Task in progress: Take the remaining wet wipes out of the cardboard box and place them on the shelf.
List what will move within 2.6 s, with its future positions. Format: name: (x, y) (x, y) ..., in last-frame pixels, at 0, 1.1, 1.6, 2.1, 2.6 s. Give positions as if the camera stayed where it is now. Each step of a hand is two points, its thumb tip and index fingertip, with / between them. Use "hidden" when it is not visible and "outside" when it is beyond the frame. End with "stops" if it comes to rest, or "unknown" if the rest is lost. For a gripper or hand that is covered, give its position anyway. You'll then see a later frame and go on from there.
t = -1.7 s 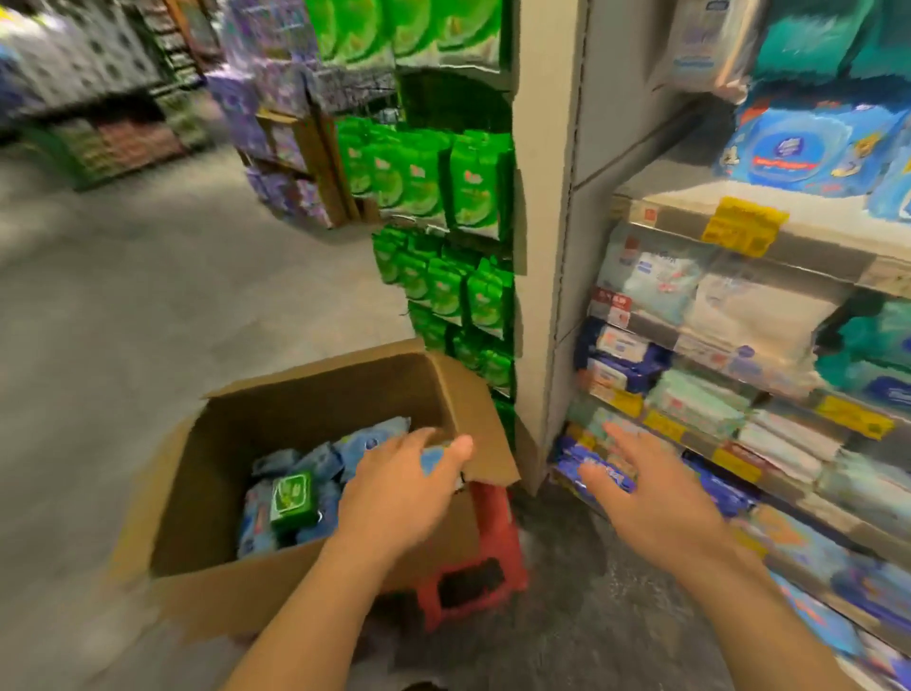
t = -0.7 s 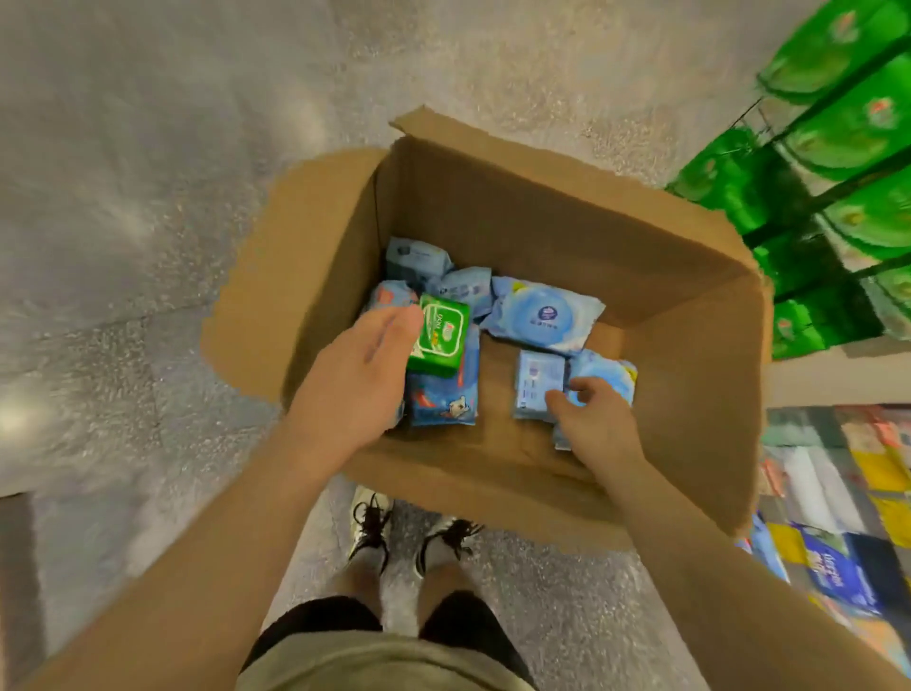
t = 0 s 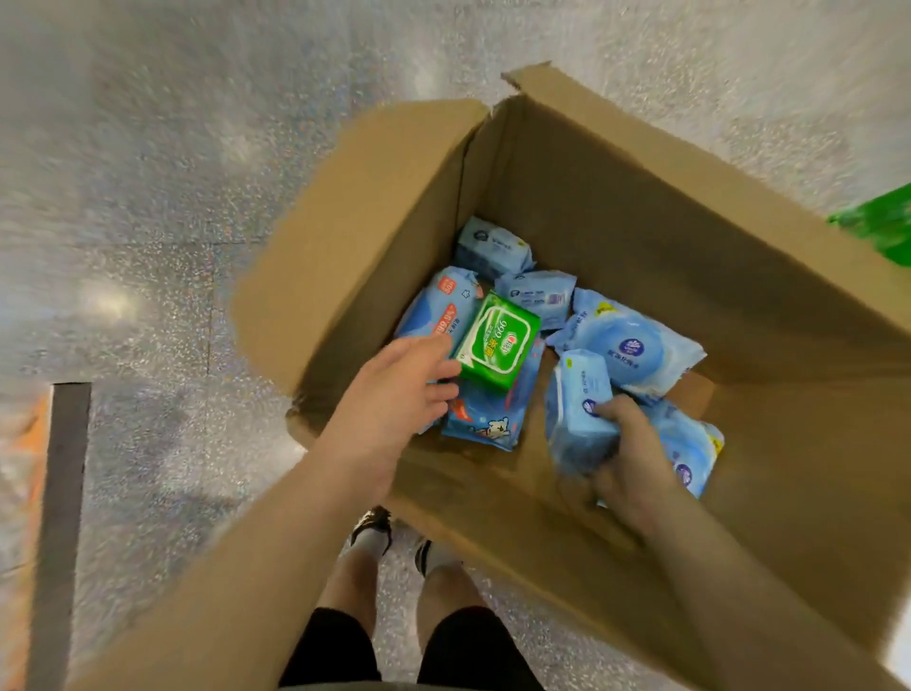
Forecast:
small light-blue wipes pack: (581, 410) (438, 378) (442, 398) (422, 455) (411, 444)
small light-blue wipes pack: (538, 298) (528, 308) (589, 300) (421, 348) (415, 365)
left hand: (453, 339)/(459, 348) (435, 332)/(430, 328) (434, 352)/(442, 318) (412, 331)/(462, 333) (396, 401)/(408, 389)
right hand: (592, 405)/(568, 401) (520, 324)/(534, 288) (589, 320)/(627, 266) (592, 287)/(557, 226) (505, 280)/(516, 258)

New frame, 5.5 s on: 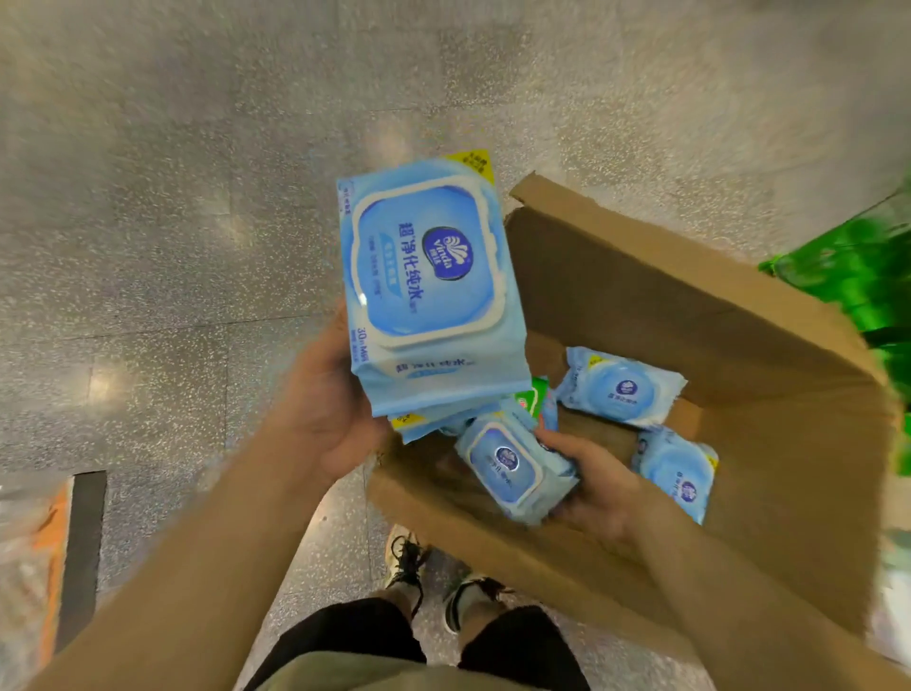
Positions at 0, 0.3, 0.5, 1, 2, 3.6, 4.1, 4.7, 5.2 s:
small light-blue wipes pack: hidden (648, 624) (793, 678) hidden hidden hidden hidden hidden hidden
small light-blue wipes pack: hidden (670, 607) (850, 661) hidden hidden hidden hidden hidden hidden
small light-blue wipes pack: hidden (686, 389) outside hidden hidden hidden hidden hidden hidden
small light-blue wipes pack: (514, 463) (801, 534) outside hidden hidden hidden hidden hidden hidden
right hand: (529, 429)/(501, 436) (867, 509)/(735, 460) unknown

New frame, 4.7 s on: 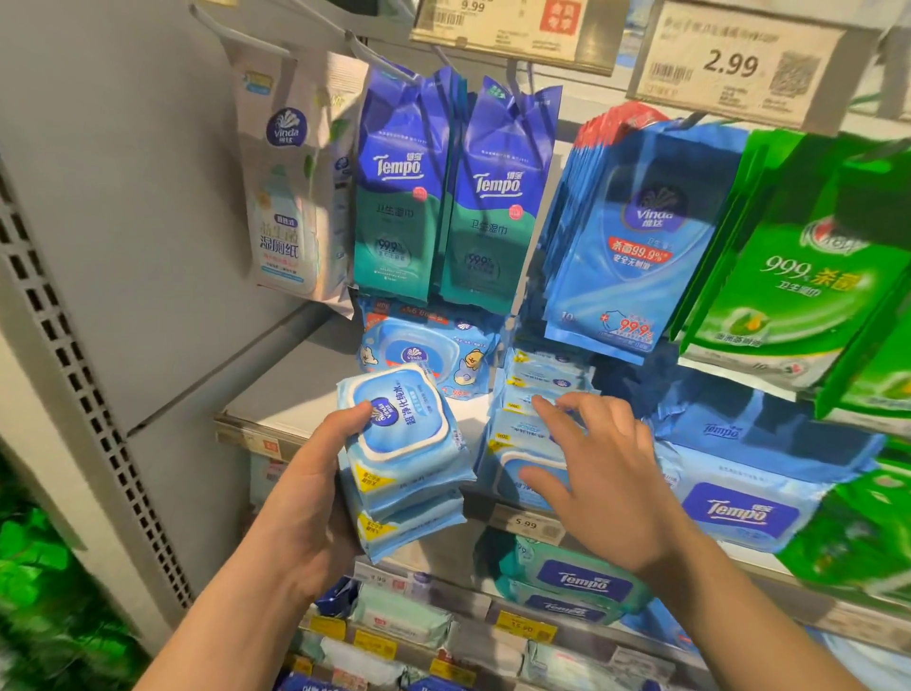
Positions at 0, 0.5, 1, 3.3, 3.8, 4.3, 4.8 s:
small light-blue wipes pack: (410, 523) (442, 508) (409, 445) (449, 394) (468, 396) (535, 369) (541, 357)
small light-blue wipes pack: (404, 433) (457, 419) (547, 405) (547, 327) (529, 336) hidden hidden
left hand: (380, 411)/(417, 417) (443, 395)/(438, 396) (420, 383)/(411, 383) (443, 374)/(428, 320) (471, 362)/(491, 377) (496, 363)/(498, 354) (517, 359)/(517, 337)
right hand: (519, 463)/(531, 402) (450, 393)/(489, 351) (572, 382)/(569, 396) (534, 329)/(564, 337) (526, 332)/(519, 353) (571, 339)/(581, 350) (551, 358)/(587, 341)

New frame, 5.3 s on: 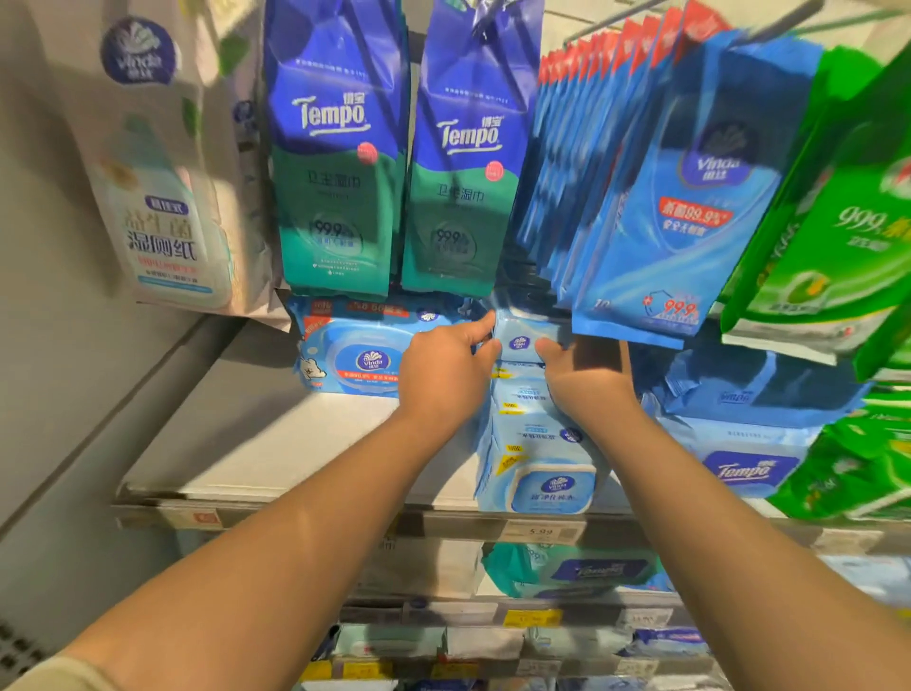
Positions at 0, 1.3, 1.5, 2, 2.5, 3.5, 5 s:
left hand: (495, 335)/(491, 310) (528, 382)/(579, 411) (565, 487)/(546, 449) outside unknown
right hand: (547, 335)/(579, 321) (605, 430)/(585, 436) (595, 492)/(591, 479) outside unknown

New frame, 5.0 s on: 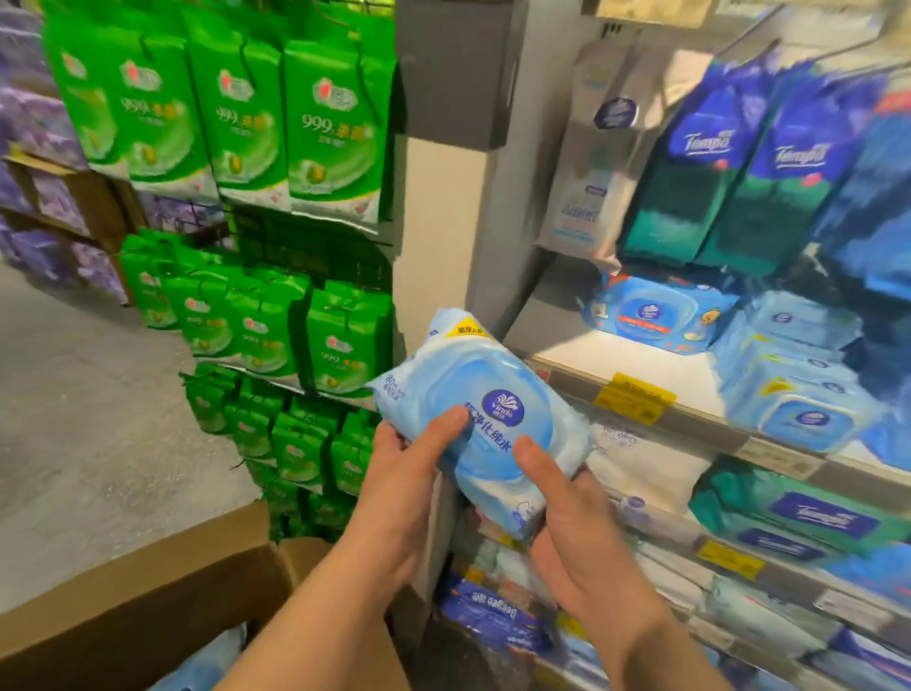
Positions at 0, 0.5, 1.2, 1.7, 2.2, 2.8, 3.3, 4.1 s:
large light-blue wipes pack: (481, 420) (667, 358) (652, 329) (647, 321) (662, 310) stops
large light-blue wipes pack: (204, 665) (204, 665) (204, 665) (204, 665) (204, 665) (204, 665) (204, 665) outside
left hand: (471, 418)/(446, 399) (633, 364)/(606, 340) (631, 337)/(612, 316) (623, 321)/(580, 309) (501, 414)/(472, 380) outside outside outside
right hand: (499, 447)/(505, 415) (691, 367)/(722, 337) (678, 357)/(698, 312) (654, 328)/(688, 304) (513, 379)/(502, 356) (91, 684)/(109, 627) outside/(183, 677) outside/(211, 672)

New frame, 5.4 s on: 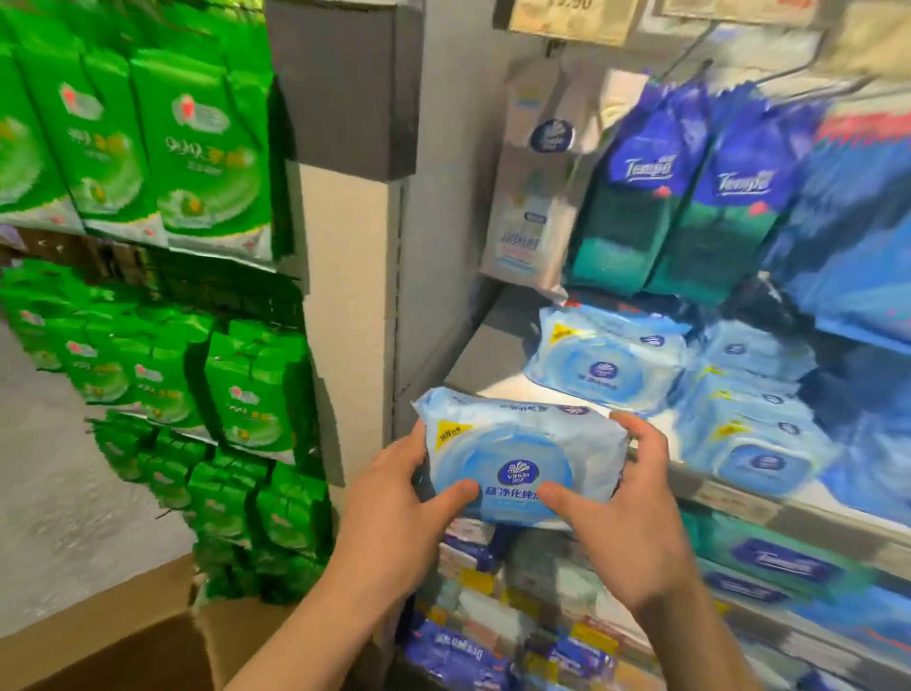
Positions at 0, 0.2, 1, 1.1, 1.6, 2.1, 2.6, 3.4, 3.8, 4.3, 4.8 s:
large light-blue wipes pack: (521, 459) (595, 394) (607, 364) (603, 376) (602, 376) (626, 392) hidden hidden hidden hidden hidden
left hand: (477, 488)/(469, 434) (542, 416)/(541, 359) (548, 385)/(557, 344) (549, 397)/(557, 357) (558, 380)/(552, 362) (508, 425)/(478, 364) outside outside outside outside outside
right hand: (535, 497)/(602, 421) (599, 434)/(682, 381) (615, 406)/(681, 383) (613, 418)/(676, 394) (615, 400)/(647, 354) (529, 397)/(533, 362) outside/(51, 654) outside outside outside outside

